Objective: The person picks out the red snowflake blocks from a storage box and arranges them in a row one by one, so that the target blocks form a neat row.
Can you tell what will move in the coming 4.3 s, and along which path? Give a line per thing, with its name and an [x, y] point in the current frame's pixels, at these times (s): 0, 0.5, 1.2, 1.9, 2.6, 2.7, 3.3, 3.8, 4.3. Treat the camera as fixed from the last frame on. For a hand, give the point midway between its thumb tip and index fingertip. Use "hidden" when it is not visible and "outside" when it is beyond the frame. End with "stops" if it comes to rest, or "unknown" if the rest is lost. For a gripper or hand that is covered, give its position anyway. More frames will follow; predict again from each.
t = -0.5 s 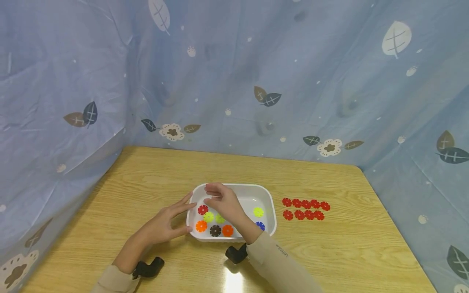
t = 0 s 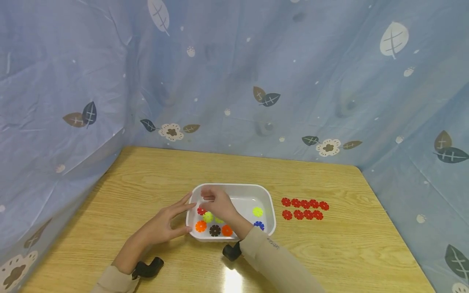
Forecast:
red snowflake block: [202, 210] [202, 210] [201, 209] [200, 206] [226, 191] [235, 190] [296, 199] [323, 207] [329, 213]
right hand: [200, 199] [201, 209] [200, 213] [199, 208] [228, 192] [237, 191] [299, 199] [327, 207] [334, 215]

